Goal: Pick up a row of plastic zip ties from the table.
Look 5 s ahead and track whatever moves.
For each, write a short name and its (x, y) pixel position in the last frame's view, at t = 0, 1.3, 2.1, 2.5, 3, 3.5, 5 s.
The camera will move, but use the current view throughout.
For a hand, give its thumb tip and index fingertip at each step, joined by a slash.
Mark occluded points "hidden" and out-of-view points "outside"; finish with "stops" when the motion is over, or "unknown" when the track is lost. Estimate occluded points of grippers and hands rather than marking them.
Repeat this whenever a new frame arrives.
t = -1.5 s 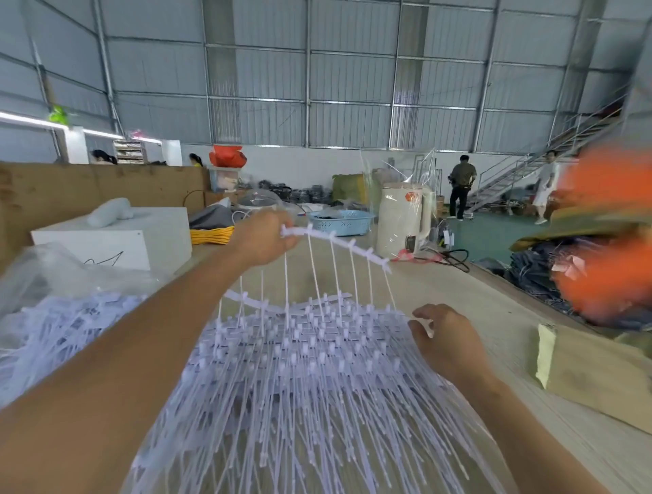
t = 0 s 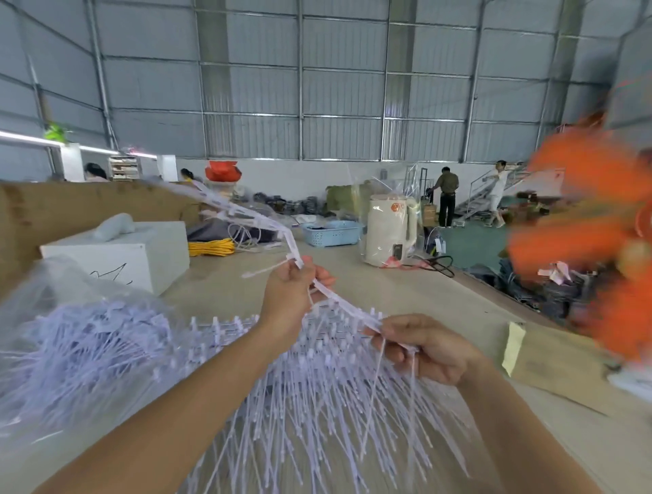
row of white plastic zip ties: (324, 289) (261, 355) (327, 360) (317, 364) (351, 337) (369, 325) (360, 325)
left hand: (311, 261)/(316, 263) (390, 333)/(375, 347) (364, 329)/(370, 333) (359, 336)/(380, 327) (368, 329)/(358, 331) (360, 330)/(353, 349) (363, 344)/(349, 340)
right hand: (380, 333)/(363, 339) (381, 337)/(383, 346) (381, 312)/(379, 325) (407, 290)/(408, 295) (369, 309)/(367, 316) (366, 323)/(367, 331) (352, 326)/(357, 327)

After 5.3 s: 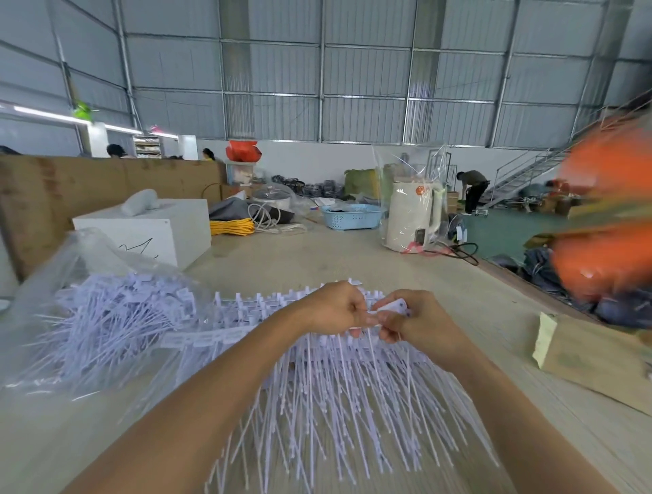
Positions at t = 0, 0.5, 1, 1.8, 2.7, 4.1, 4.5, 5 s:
row of white plastic zip ties: (385, 310) (373, 293) (364, 308) (383, 309) (368, 300) (369, 301) (354, 307) (370, 303)
left hand: (381, 318)/(364, 328) (374, 293)/(361, 306) (353, 323)/(373, 323) (372, 302)/(358, 321) (356, 311)/(375, 305) (359, 305)/(348, 310) (342, 325)/(363, 314) (362, 314)/(363, 301)
right hand: (380, 312)/(377, 312) (390, 289)/(386, 293) (405, 289)/(405, 288) (383, 314)/(380, 312) (430, 271)/(431, 265) (380, 295)/(378, 294) (436, 269)/(425, 257) (371, 305)/(369, 297)

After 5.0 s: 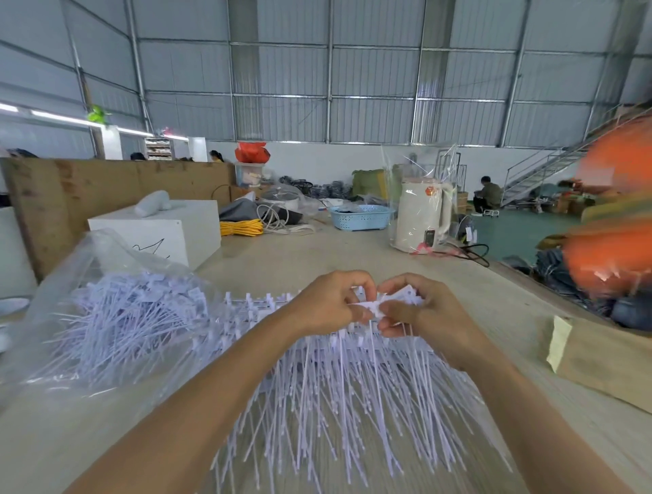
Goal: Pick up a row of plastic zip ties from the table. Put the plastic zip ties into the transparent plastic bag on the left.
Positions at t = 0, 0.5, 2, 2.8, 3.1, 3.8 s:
row of white plastic zip ties: (381, 305) (384, 304) (419, 262) (165, 308) (120, 323) (156, 318)
left hand: (372, 315)/(374, 302) (374, 304)/(368, 322) (405, 250)/(416, 283) (136, 343)/(143, 363) (74, 344)/(77, 363) (112, 330)/(123, 328)
right hand: (382, 306)/(380, 298) (381, 307)/(381, 302) (402, 216)/(409, 204) (171, 275)/(165, 282) (139, 298)/(151, 289) (173, 322)/(174, 308)

